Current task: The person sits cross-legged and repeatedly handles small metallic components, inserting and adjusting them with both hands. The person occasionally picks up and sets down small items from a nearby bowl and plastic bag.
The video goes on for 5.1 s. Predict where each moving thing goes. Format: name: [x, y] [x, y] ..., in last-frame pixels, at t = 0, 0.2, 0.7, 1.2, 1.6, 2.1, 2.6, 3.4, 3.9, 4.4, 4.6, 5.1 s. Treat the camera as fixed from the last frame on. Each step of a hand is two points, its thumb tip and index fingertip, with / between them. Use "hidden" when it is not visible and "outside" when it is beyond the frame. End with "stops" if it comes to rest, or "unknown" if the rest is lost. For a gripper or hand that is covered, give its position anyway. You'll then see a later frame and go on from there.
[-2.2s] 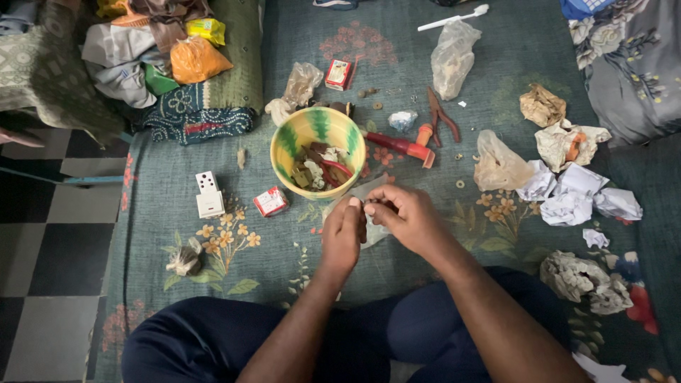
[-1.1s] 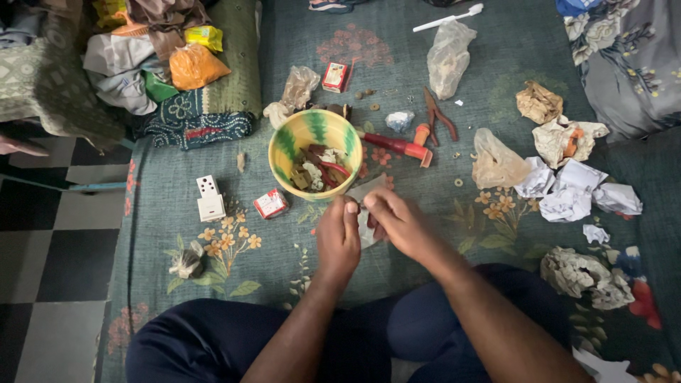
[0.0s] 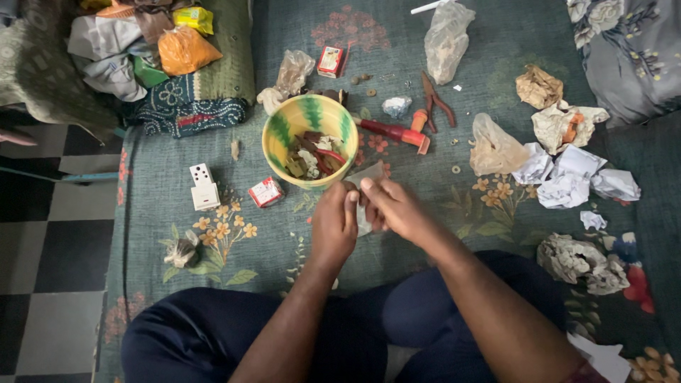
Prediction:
right hand: [366, 182]/[365, 206] [364, 190]/[364, 200] [372, 181]/[366, 199] [366, 192]/[370, 188] [359, 190]/[362, 186] [368, 179]/[372, 201] [366, 183]/[370, 192] [363, 197]/[361, 183] [358, 197]/[361, 191] [365, 179]/[366, 201] [360, 186]/[363, 190] [363, 186]/[366, 192]

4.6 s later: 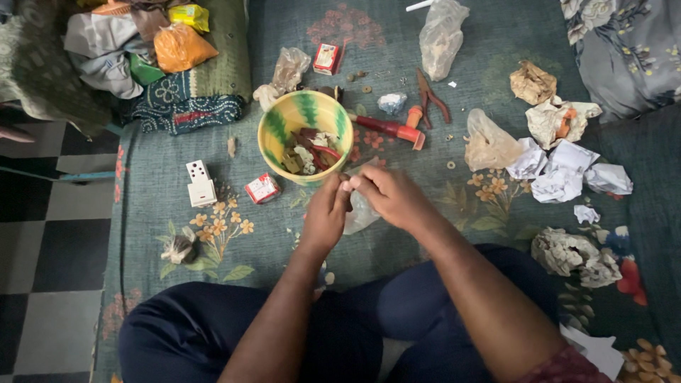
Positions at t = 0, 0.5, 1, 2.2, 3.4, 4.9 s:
left hand: [350, 181]/[349, 188] [352, 186]/[349, 187] [357, 189]/[346, 187] stops
right hand: [355, 180]/[358, 185] [358, 180]/[361, 186] [362, 176]/[364, 192] [360, 182]/[364, 189] [360, 179]/[367, 198] [361, 176]/[366, 201]

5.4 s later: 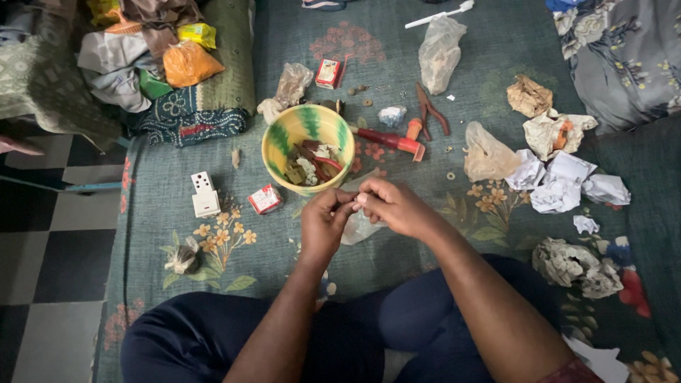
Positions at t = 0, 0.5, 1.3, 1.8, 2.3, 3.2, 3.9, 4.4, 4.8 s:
small metal bolt fitting: [356, 200] [356, 201] [360, 204] [361, 206] [347, 188] [363, 196] [362, 197] [356, 195] [354, 193]
left hand: [358, 205]/[354, 200] [360, 204]/[355, 203] [362, 209]/[355, 206] [361, 212]/[357, 209] [346, 196]/[341, 193] [360, 204]/[355, 193] [358, 204]/[355, 194] [350, 195]/[351, 194] [349, 194]/[350, 198]
right hand: [359, 196]/[360, 200] [359, 193]/[362, 210] [362, 189]/[364, 213] [364, 194]/[366, 217] [376, 182]/[379, 185] [369, 197]/[369, 189] [367, 200]/[365, 193] [361, 197]/[361, 191] [359, 199]/[356, 187]

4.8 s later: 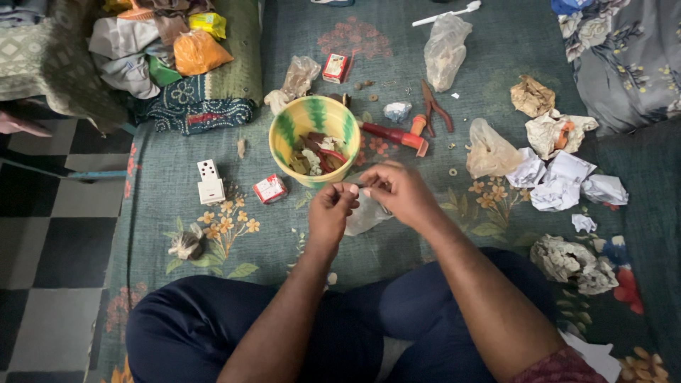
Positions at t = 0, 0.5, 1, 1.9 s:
small metal bolt fitting: [360, 186] [346, 185] [346, 188] hidden
right hand: [364, 191]/[362, 180] [372, 186]/[368, 169] [387, 187]/[383, 178] [361, 203]/[365, 179]

